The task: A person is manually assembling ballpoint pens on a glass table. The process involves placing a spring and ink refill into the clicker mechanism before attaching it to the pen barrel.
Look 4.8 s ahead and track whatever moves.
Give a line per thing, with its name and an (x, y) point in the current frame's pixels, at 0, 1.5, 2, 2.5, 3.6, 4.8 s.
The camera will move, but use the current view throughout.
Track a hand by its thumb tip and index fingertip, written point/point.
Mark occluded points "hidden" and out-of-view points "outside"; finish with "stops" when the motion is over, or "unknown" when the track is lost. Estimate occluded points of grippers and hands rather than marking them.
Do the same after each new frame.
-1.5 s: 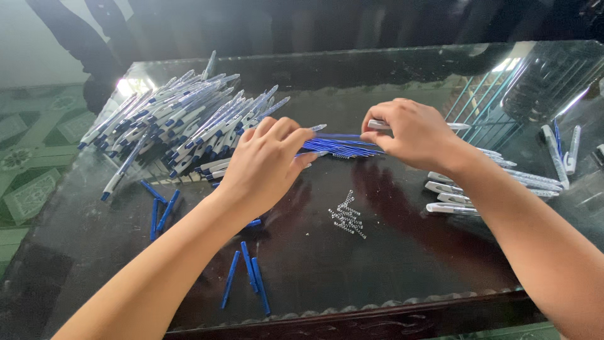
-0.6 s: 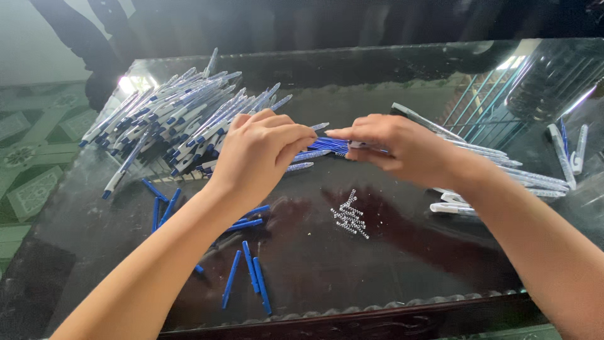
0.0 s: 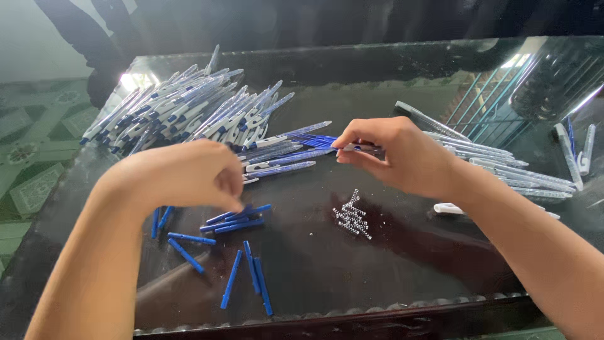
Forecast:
clear pen barrel with white clip: (376, 148) hidden (371, 163) (422, 115) (408, 100) (367, 149)
thin blue ink refill: hidden (325, 134) (344, 167) (405, 96) (340, 104) (332, 143)
blue plastic clicker tube: (225, 216) (305, 106) (327, 126) (329, 154) (269, 127) (305, 147)
left hand: (239, 207)/(231, 202) (309, 120)/(315, 129) (334, 142)/(333, 139) (337, 157)/(355, 144) (299, 114)/(309, 127) (329, 150)/(334, 140)
right hand: (342, 157)/(339, 156) (335, 149)/(317, 153) (331, 176)/(347, 181) (392, 95)/(383, 116) (385, 105)/(364, 85) (337, 156)/(332, 138)

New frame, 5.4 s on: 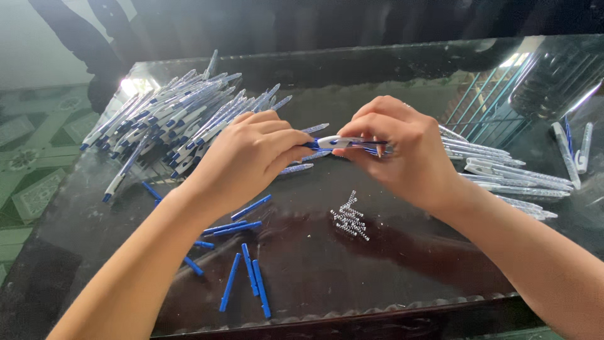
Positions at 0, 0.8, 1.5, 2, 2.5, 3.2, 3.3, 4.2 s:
clear pen barrel with white clip: (363, 144) (357, 151) (229, 104) (245, 129) stops
clear pen barrel with white clip: (438, 127) (438, 127) (426, 120) (395, 106) (369, 152) (355, 152) stops
small metal spring: hidden hidden hidden (337, 216) (332, 198) (329, 161) stops
left hand: (310, 151)/(311, 143) (319, 144)/(305, 181) (221, 108)/(207, 117) (319, 198)/(326, 192) (323, 198)/(319, 199) (316, 160)/(320, 158) (316, 160)/(318, 158) (329, 170)/(329, 165)
right hand: (334, 148)/(341, 138) (339, 148)/(345, 149) (415, 111)/(418, 102) (398, 108)/(394, 109) (373, 151)/(379, 161) (332, 175)/(344, 179) (334, 171)/(347, 177) (347, 166)/(352, 170)

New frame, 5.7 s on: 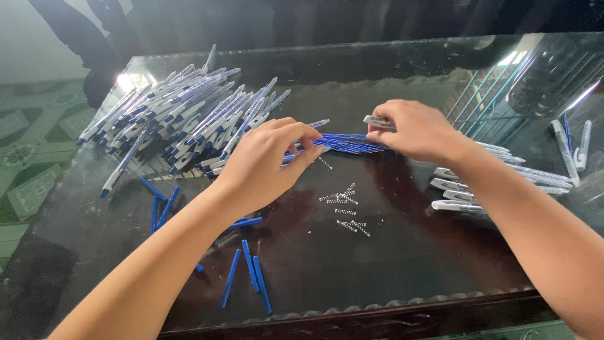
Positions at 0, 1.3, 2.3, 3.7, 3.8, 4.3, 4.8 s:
clear pen barrel with white clip: (392, 126) (388, 122) (374, 153) (373, 147) (368, 148) (365, 144) (361, 148)
thin blue ink refill: (344, 140) (329, 121) (323, 165) (319, 153) (321, 151) hidden hidden
blue plastic clicker tube: hidden (253, 203) (264, 201) (289, 161) (293, 155) (312, 149) (317, 151)
left hand: (313, 152)/(318, 144) (290, 120)/(294, 126) (265, 201)/(253, 206) (289, 163)/(280, 162) (295, 156)/(291, 154) (297, 157)/(326, 127) (317, 153)/(309, 178)
right hand: (373, 135)/(376, 134) (363, 120)/(343, 120) (350, 157)/(334, 165) (376, 143)/(330, 151) (346, 148)/(324, 142) (338, 151)/(339, 137) (337, 149)/(338, 144)

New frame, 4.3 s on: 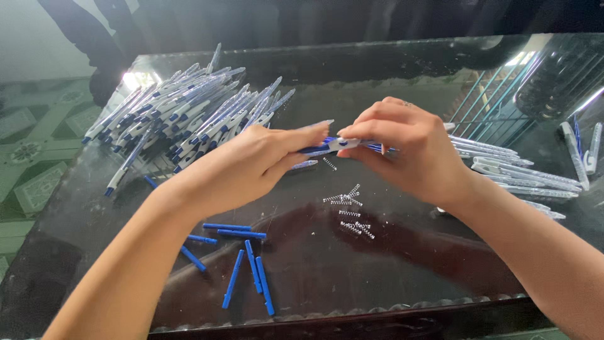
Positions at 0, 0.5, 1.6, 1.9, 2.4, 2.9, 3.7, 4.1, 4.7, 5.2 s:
clear pen barrel with white clip: (368, 144) (364, 149) (363, 155) (364, 153) (366, 146) (366, 150) (238, 127) stops
clear pen barrel with white clip: hidden hidden hidden hidden hidden hidden (459, 143) (457, 144) (393, 137) (372, 150)
left hand: (299, 157)/(329, 127) (319, 153)/(311, 178) (332, 136)/(316, 201) (331, 135)/(315, 199) (322, 145)/(327, 169) (325, 142)/(324, 177) (247, 136)/(228, 124) (305, 169)/(334, 160) (331, 157)/(329, 149) (339, 163)/(339, 153)
right hand: (341, 151)/(341, 138) (339, 149)/(341, 145) (345, 150)/(343, 156) (336, 155)/(341, 151) (344, 146)/(346, 141) (339, 151)/(342, 145) (442, 148)/(438, 137) (437, 153)/(442, 143) (377, 153)/(357, 141) (356, 168)/(332, 154)

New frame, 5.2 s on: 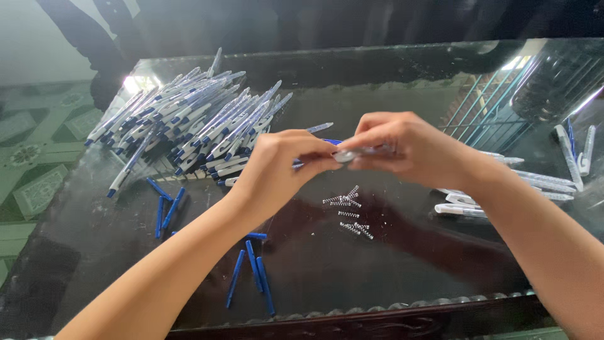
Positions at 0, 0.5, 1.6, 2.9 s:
clear pen barrel with white clip: (370, 152) (371, 132) (380, 128) (367, 155)
thin blue ink refill: hidden (355, 146) (331, 128) (322, 157)
blue plastic clicker tube: (174, 208) (174, 208) hidden (293, 161)
left hand: (338, 164)/(338, 154) (308, 114)/(321, 135) (297, 126)/(303, 130) (303, 167)/(310, 165)
right hand: (355, 170)/(331, 156) (343, 157)/(350, 149) (364, 130)/(351, 124) (347, 153)/(322, 156)

